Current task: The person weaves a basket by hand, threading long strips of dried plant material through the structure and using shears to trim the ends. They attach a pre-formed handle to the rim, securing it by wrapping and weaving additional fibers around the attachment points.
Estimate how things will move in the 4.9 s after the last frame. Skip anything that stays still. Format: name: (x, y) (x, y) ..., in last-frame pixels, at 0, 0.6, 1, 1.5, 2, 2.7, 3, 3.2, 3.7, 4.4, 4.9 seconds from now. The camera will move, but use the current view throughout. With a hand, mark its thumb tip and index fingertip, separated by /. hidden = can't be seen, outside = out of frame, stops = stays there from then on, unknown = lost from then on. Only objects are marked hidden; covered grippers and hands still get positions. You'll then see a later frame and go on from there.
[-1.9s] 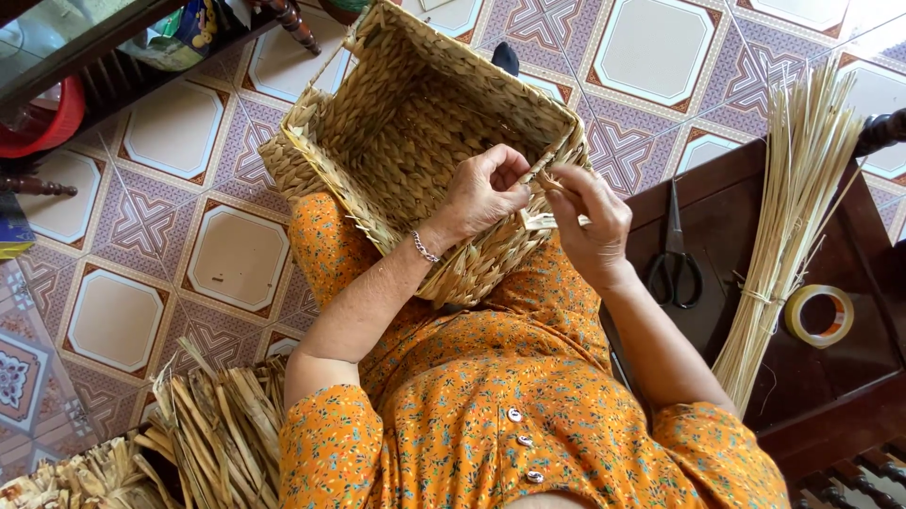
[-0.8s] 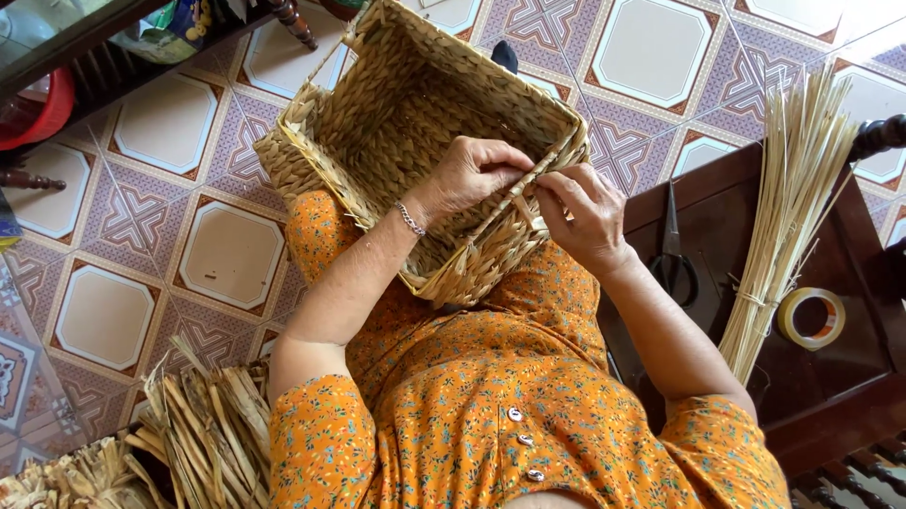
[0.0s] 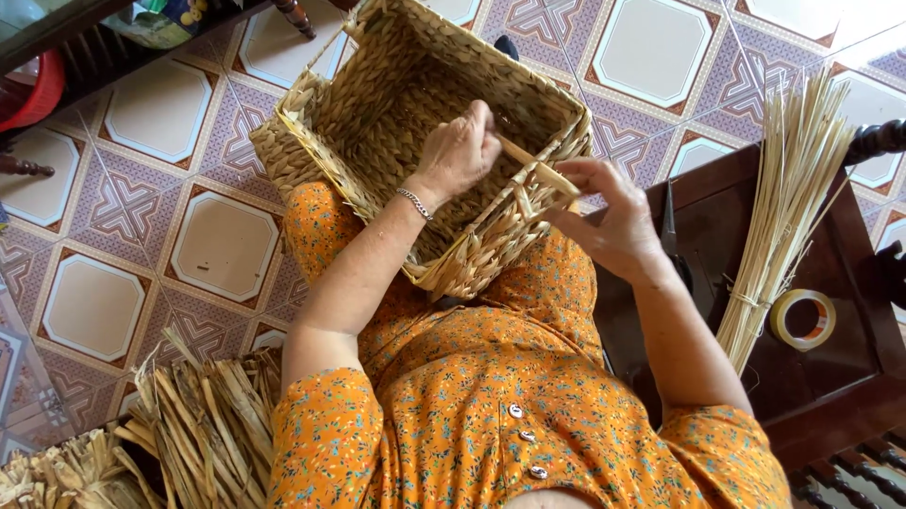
black-handled shears: (670, 247) (670, 247) (670, 247) (670, 247) (670, 247) (676, 264) (665, 258) (666, 259) (583, 192) (531, 147) (617, 141)
long dried plant strip: (535, 164) (497, 147) (438, 109) (512, 111) (548, 64) (549, 82) (507, 41) (492, 30) (491, 13) (496, 2) (493, 1)
left hand: (483, 130)/(482, 127) (437, 107)/(427, 95) (383, 54)/(380, 77) (530, 147)/(531, 148) (555, 119)/(553, 113) (521, 177)/(522, 178) (478, 120)/(486, 126) (464, 111)/(470, 113) (465, 106)/(473, 107) (447, 113)/(473, 106) (481, 61)/(480, 95)
right hand: (548, 216)/(560, 169) (522, 243)/(549, 120) (515, 208)/(550, 130) (508, 214)/(599, 113) (514, 198)/(585, 121) (657, 306)/(676, 290) (653, 297)/(674, 278) (653, 290)/(681, 269) (574, 215)/(610, 177) (541, 173)/(557, 132) (599, 181)/(617, 136)

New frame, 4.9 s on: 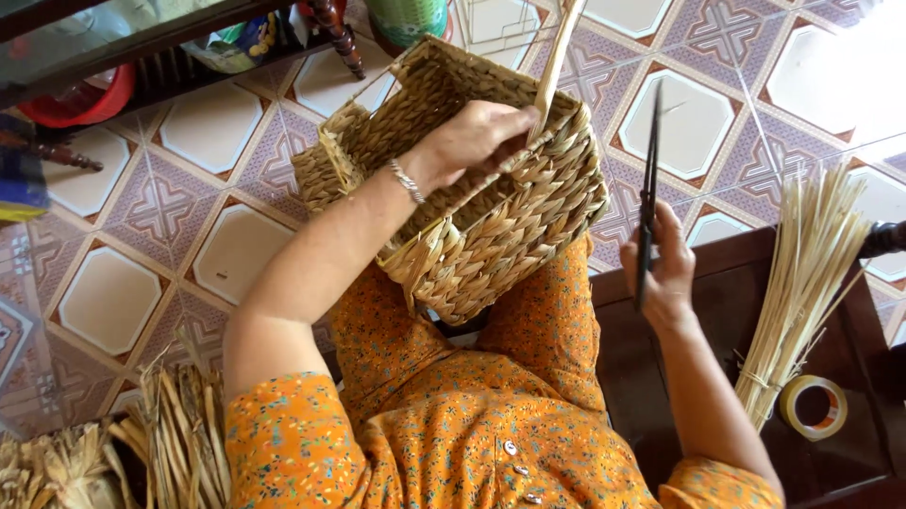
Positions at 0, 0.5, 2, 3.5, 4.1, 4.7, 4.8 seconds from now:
woven rectangular basket: (460, 174) (458, 167) (493, 167) stops
black-handled shears: (648, 205) (677, 181) (671, 338) (683, 343) stops
long dried plant strip: (552, 71) (523, 67) (517, 118) (567, 209) (529, 252) (472, 237) (423, 225)
split piece of dried plant strip: hidden hidden hidden hidden hidden (657, 298) (717, 293)
left hand: (534, 118)/(527, 147) (534, 106)/(536, 104) (512, 162)/(514, 163) (535, 278)/(523, 256) (525, 264)/(525, 256) (443, 222)/(452, 225) (417, 218)/(424, 218)
right hand: (625, 239)/(647, 201) (699, 239)/(696, 166) (656, 357)/(684, 341) (557, 243)/(552, 236) (535, 261)/(537, 256) (709, 262)/(694, 273) (730, 272)/(735, 291)

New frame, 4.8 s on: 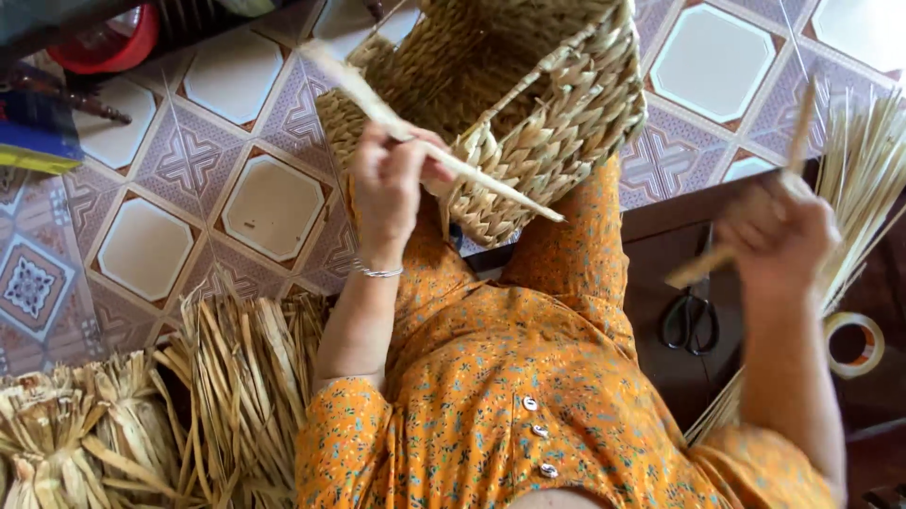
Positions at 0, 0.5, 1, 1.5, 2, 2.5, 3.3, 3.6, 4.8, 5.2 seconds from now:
woven rectangular basket: (495, 92) (495, 92) (495, 92) (522, 85) (525, 77) (521, 78) (515, 78) (520, 75) (512, 77) (505, 81)
long dried plant strip: (425, 146) (524, 206) (582, 184) (620, 108) (644, 154) (679, 157) (645, 147) (658, 134) (664, 161) (653, 138)
split piece of dried plant strip: (764, 219) (741, 242) (720, 263) stops
left hand: (419, 138)/(425, 138) (526, 206)/(533, 207) (565, 202)/(572, 181) (581, 94)/(569, 72) (574, 84)/(579, 76) (567, 72)/(567, 79) (563, 70)/(565, 79) (572, 66)/(583, 66) (586, 82)/(593, 77) (578, 73)/(575, 78)
right hand: (784, 201)/(787, 222) (704, 255)/(716, 243) (600, 159)/(597, 152) (621, 116)/(623, 105) (602, 103)/(601, 77) (594, 104)/(594, 95) (588, 106)/(591, 97) (639, 107)/(637, 107) (610, 98)/(609, 82) (614, 87)/(626, 86)

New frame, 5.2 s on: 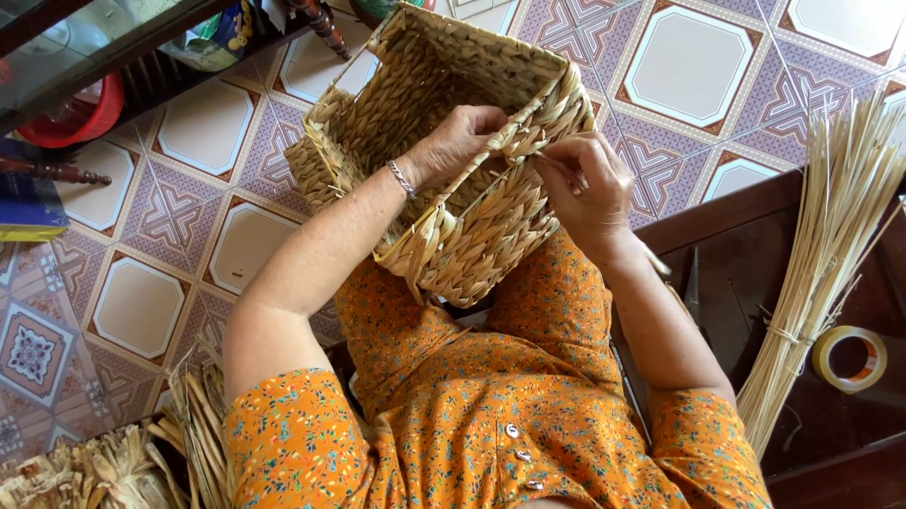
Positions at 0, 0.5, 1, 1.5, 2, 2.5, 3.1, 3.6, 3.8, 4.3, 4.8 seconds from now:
long dried plant strip: (587, 191) (639, 184) (581, 235) (523, 177) (503, 138) (519, 153) (526, 155) stops
left hand: (513, 137)/(513, 139) (499, 153)/(500, 132) (493, 155)/(506, 155) (496, 158)/(498, 135) (494, 155)/(498, 133) (497, 131)/(504, 124) (507, 144)/(510, 137) (507, 147)/(507, 143) (505, 146)/(507, 141) (504, 150)/(514, 143) (503, 155)/(511, 149)
right hand: (542, 154)/(551, 152) (551, 152)/(567, 152) (584, 223)/(567, 205) (545, 209)/(567, 216) (497, 145)/(510, 163) (530, 184)/(520, 163) (532, 179)/(516, 162) (536, 187)/(516, 164) (535, 184)/(523, 153) (537, 184)/(517, 160) (518, 167)/(526, 167)

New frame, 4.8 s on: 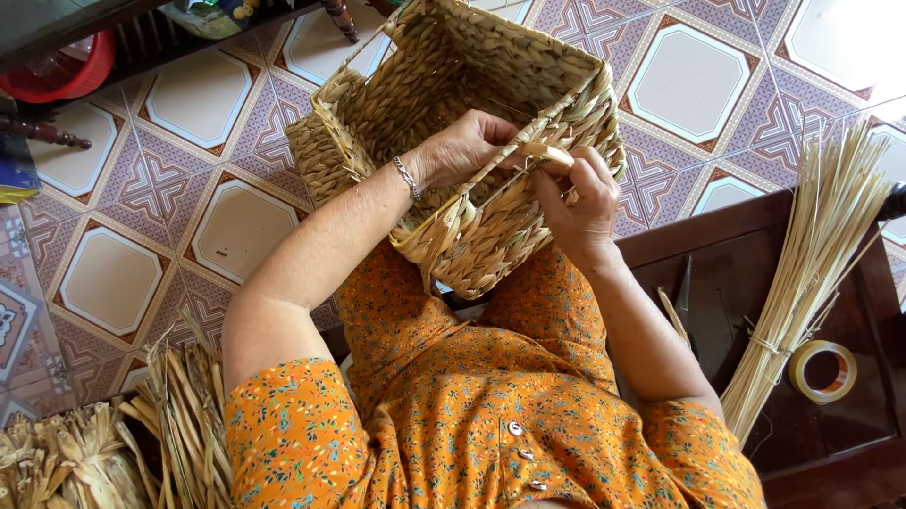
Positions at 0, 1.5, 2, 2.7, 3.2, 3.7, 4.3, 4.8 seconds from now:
long dried plant strip: (549, 157) (530, 213) (552, 206) (523, 252) (508, 248) (487, 102) (522, 138) (476, 123)
left hand: (524, 157)/(530, 151) (525, 172)/(531, 145) (520, 168)/(526, 142) (522, 222)/(519, 201) (509, 251)/(514, 229) (496, 119)/(497, 121) (501, 134)/(512, 130) (477, 116)/(478, 78)
right hand: (541, 170)/(549, 170) (530, 268)/(539, 282) (550, 260)/(534, 232) (543, 249)/(545, 262) (533, 184)/(519, 165) (539, 187)/(521, 161) (519, 194)/(518, 161) (529, 207)/(526, 177)

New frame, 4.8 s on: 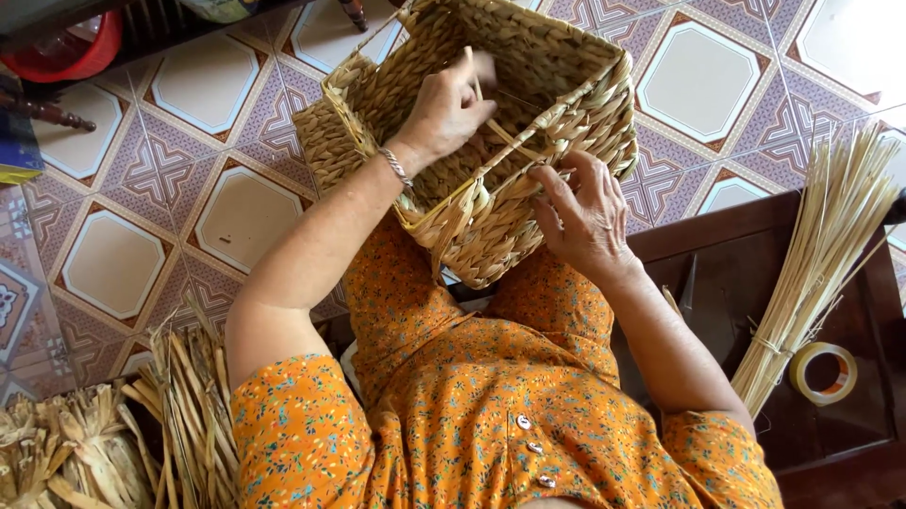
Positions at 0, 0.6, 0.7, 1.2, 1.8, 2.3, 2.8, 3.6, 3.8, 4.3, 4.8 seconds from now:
long dried plant strip: (486, 113) (509, 123) (507, 123) (509, 131) (542, 190) (528, 204) (531, 212) (498, 138) (508, 116) (501, 134) (494, 115)
left hand: (486, 106)/(489, 67) (516, 137)/(519, 128) (518, 145)/(518, 135) (524, 159)/(526, 144) (498, 126)/(506, 102) (526, 238)/(536, 212) (531, 271)/(539, 246) (484, 112)/(487, 115) (481, 96)/(491, 75) (496, 120)/(504, 116) (479, 106)/(490, 96)
right hand: (538, 200)/(536, 168) (535, 201)/(537, 169) (534, 201)/(536, 170) (537, 184)/(548, 169) (564, 205)/(564, 213) (555, 240)/(554, 238) (530, 172)/(529, 163) (543, 189)/(534, 158) (543, 190)/(525, 155) (540, 195)/(538, 148) (551, 201)/(536, 166)

